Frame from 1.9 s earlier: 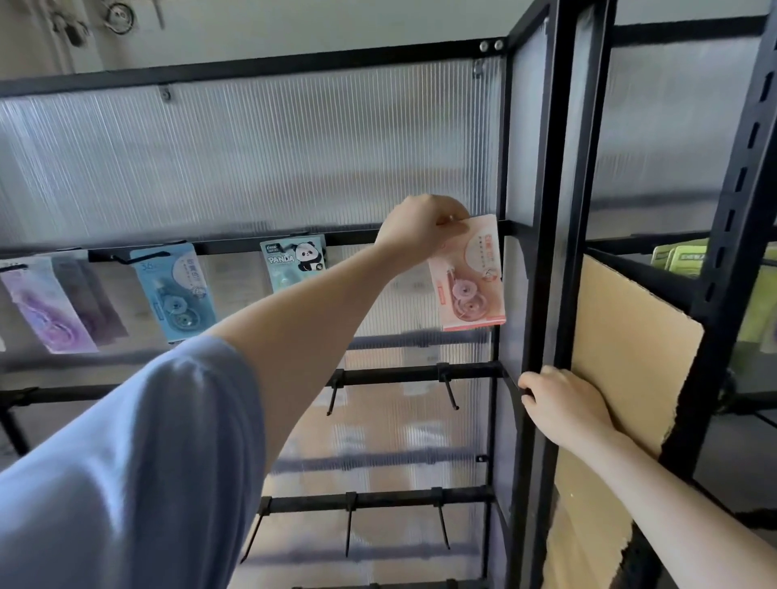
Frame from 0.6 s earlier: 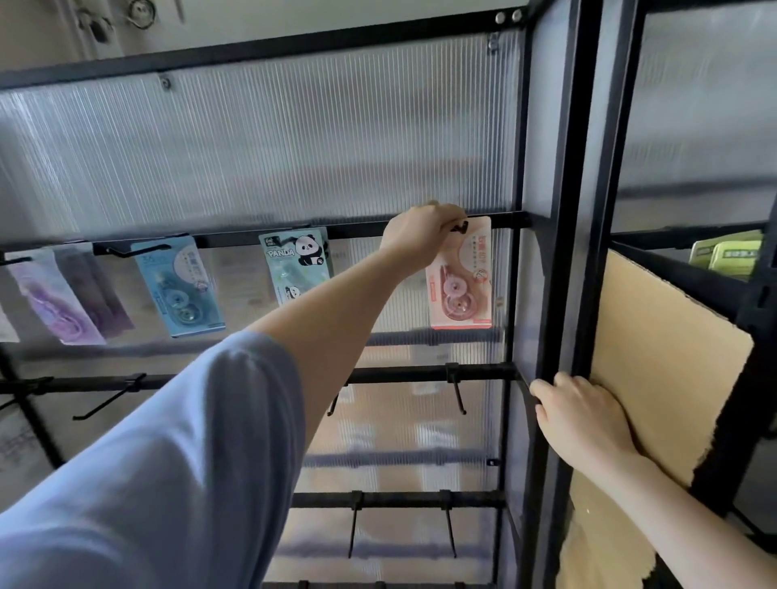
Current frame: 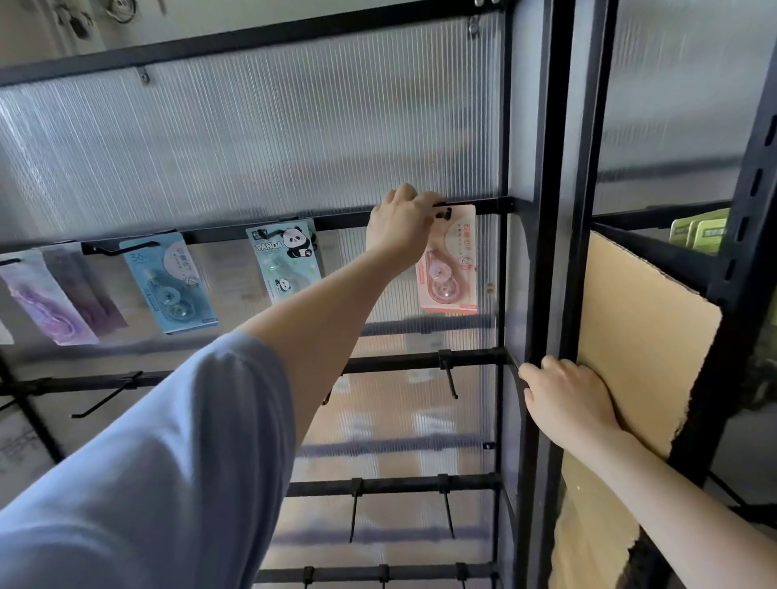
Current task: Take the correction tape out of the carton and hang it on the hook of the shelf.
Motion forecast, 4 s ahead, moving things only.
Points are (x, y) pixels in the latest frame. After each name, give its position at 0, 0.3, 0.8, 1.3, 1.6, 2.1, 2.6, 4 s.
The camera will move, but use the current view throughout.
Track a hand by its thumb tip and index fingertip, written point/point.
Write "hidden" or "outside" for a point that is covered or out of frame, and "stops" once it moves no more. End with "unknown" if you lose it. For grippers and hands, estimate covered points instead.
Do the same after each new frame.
left hand: (427, 207)/(435, 191) (400, 254)/(399, 212) (292, 359)/(290, 317) (118, 532)/(116, 484) (35, 588)/(39, 541) outside outside outside
right hand: (531, 375)/(526, 374) (523, 369)/(517, 369) (433, 403)/(425, 387) (282, 473)/(280, 462) (212, 520)/(214, 503) outside outside outside

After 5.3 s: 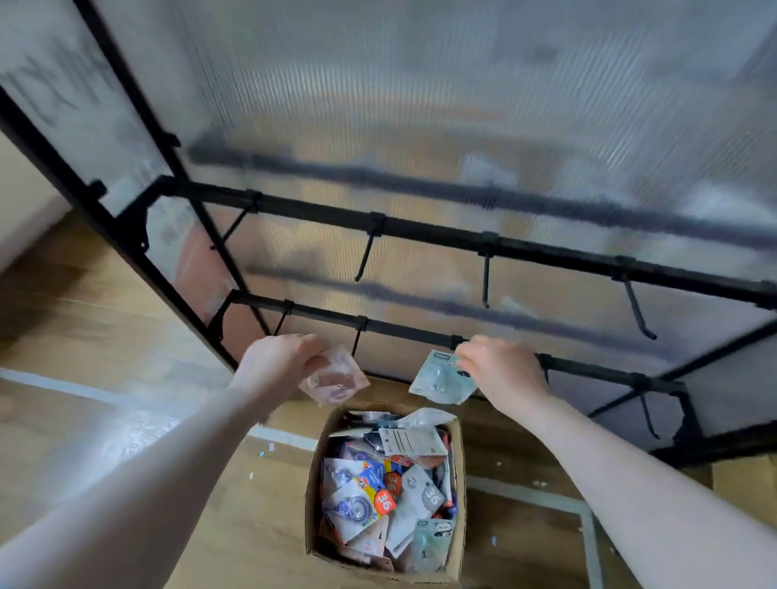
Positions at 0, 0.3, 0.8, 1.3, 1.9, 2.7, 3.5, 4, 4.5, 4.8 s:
pink correction tape pack: (334, 376) (329, 285) outside hidden outside outside outside outside hidden hidden
green panda correction tape pack: (443, 379) (481, 294) outside hidden hidden hidden hidden hidden hidden hidden
left hand: (327, 354)/(316, 354) (324, 235)/(309, 235) outside unknown
right hand: (456, 355)/(455, 355) (505, 249)/(512, 267) outside unknown

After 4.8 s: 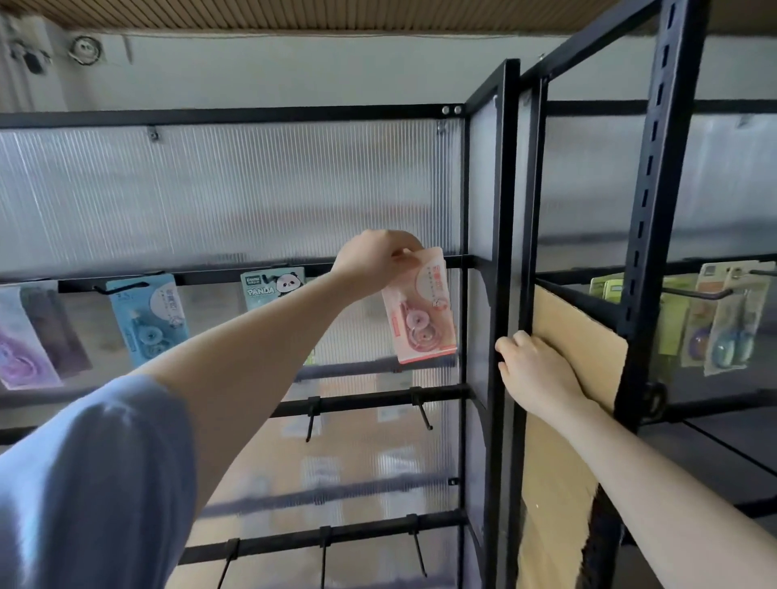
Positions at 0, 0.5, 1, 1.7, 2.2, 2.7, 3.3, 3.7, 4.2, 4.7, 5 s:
pink correction tape pack: (419, 307) (436, 313) (444, 312) (426, 315) (419, 311) (422, 310) (422, 310) (422, 310) hidden hidden hidden
left hand: (413, 253)/(420, 250) (425, 254)/(432, 260) (423, 250)/(433, 258) (420, 261)/(426, 252) (421, 269)/(425, 251) (376, 310)/(371, 263) (236, 395)/(230, 344) (95, 483)/(87, 421) outside/(25, 527) outside outside
right hand: (499, 353)/(496, 348) (499, 358)/(492, 353) (502, 361)/(494, 355) (519, 385)/(513, 377) (511, 382)/(506, 375) (485, 374)/(481, 368) (364, 390)/(367, 378) (249, 436)/(255, 419) (198, 521)/(206, 500) outside outside

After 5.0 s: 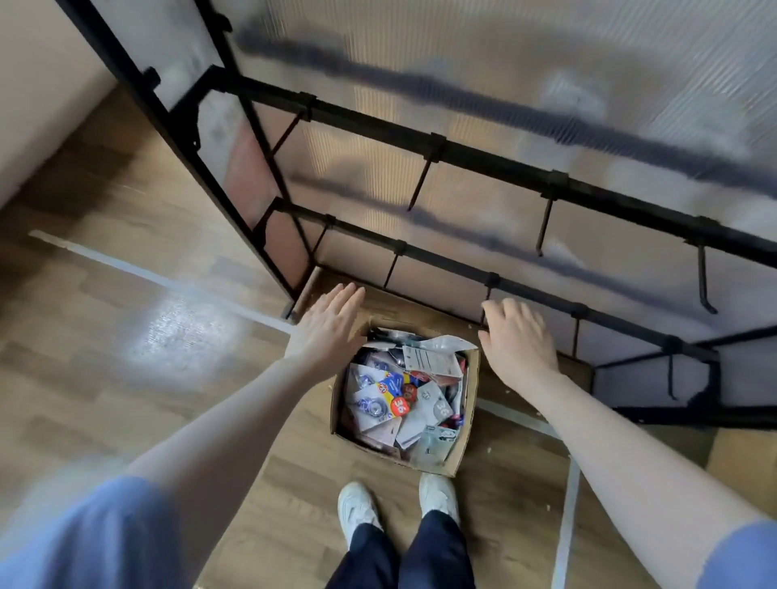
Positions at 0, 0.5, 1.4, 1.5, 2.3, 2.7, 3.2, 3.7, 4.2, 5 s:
green panda correction tape pack: (432, 446) (432, 446) (432, 446) (432, 446) (425, 443) (426, 435) (437, 390) (456, 332) (503, 256) hidden
blue and red 36 correction tape pack: (381, 402) (381, 402) (381, 402) (381, 402) (378, 414) (375, 408) (381, 370) (377, 330) (365, 235) hidden
left hand: (367, 329)/(361, 279) (375, 381)/(371, 343) (383, 397)/(401, 370) (387, 398)/(404, 375) (380, 410)/(379, 401) (386, 393)/(383, 390) (385, 357)/(379, 356) (384, 303)/(379, 302) (380, 180)/(375, 179) unknown
right hand: (482, 325)/(487, 301) (466, 382)/(467, 365) (446, 416)/(448, 401) (446, 419)/(447, 405) (431, 431)/(438, 437) (433, 419)/(439, 427) (446, 373)/(451, 381) (464, 305)/(470, 315) (530, 201)/(544, 225) unknown

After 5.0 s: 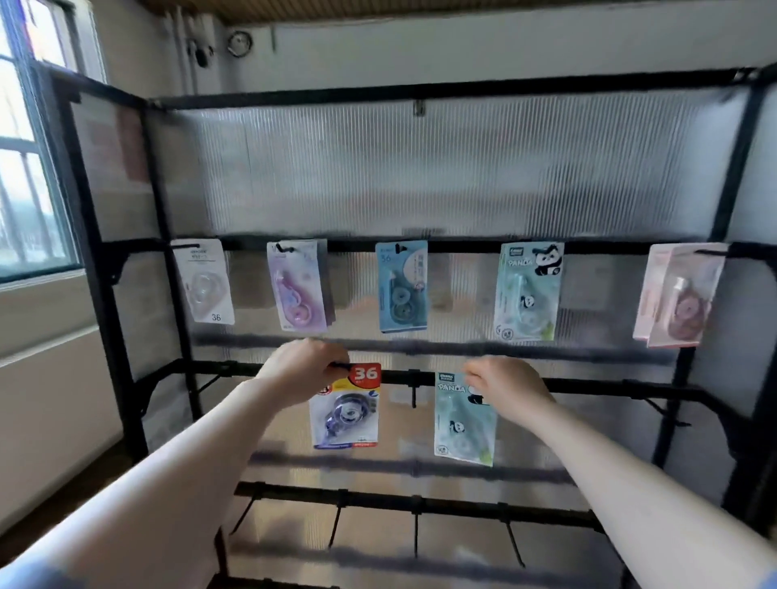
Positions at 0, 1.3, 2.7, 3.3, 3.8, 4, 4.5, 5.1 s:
green panda correction tape pack: (465, 419) (534, 301) (517, 299) (514, 309) stops
blue and red 36 correction tape pack: (346, 407) (401, 345) (396, 367) (415, 373) (429, 409) (417, 416) (324, 423) (225, 427)
left hand: (353, 363)/(345, 365) (410, 299)/(401, 298) (407, 321)/(396, 322) (430, 326)/(421, 323) (443, 363)/(432, 359) (429, 366)/(416, 365) (324, 378)/(322, 377) (218, 390)/(221, 391)
right hand: (466, 372)/(482, 391) (557, 244)/(537, 238) (547, 253)/(535, 239) (576, 276)/(579, 231) (587, 341)/(574, 316) (573, 349)/(560, 328) (455, 364)/(448, 344) (326, 389)/(325, 362)

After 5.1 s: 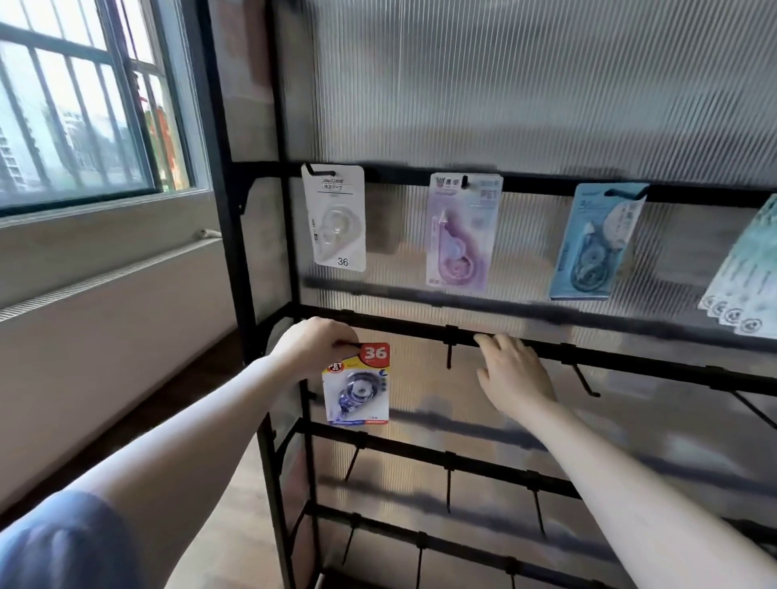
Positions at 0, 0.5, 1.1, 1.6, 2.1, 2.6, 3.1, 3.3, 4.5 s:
blue and red 36 correction tape pack: (357, 385) (338, 376) (323, 384) (333, 375) (342, 355) (348, 356) (339, 353) (339, 353) hidden
left hand: (357, 347)/(358, 348) (340, 339)/(343, 333) (323, 340)/(330, 333) (318, 343)/(333, 330) (330, 326)/(347, 316) (325, 357)/(328, 316) (336, 439)/(331, 389) (376, 491)/(368, 436) outside
right hand: (480, 359)/(475, 327) (462, 356)/(453, 322) (457, 360)/(456, 324) (456, 365)/(453, 328) (481, 374)/(477, 336) (499, 397)/(494, 362) (519, 455)/(513, 418) (549, 502)/(543, 462) outside

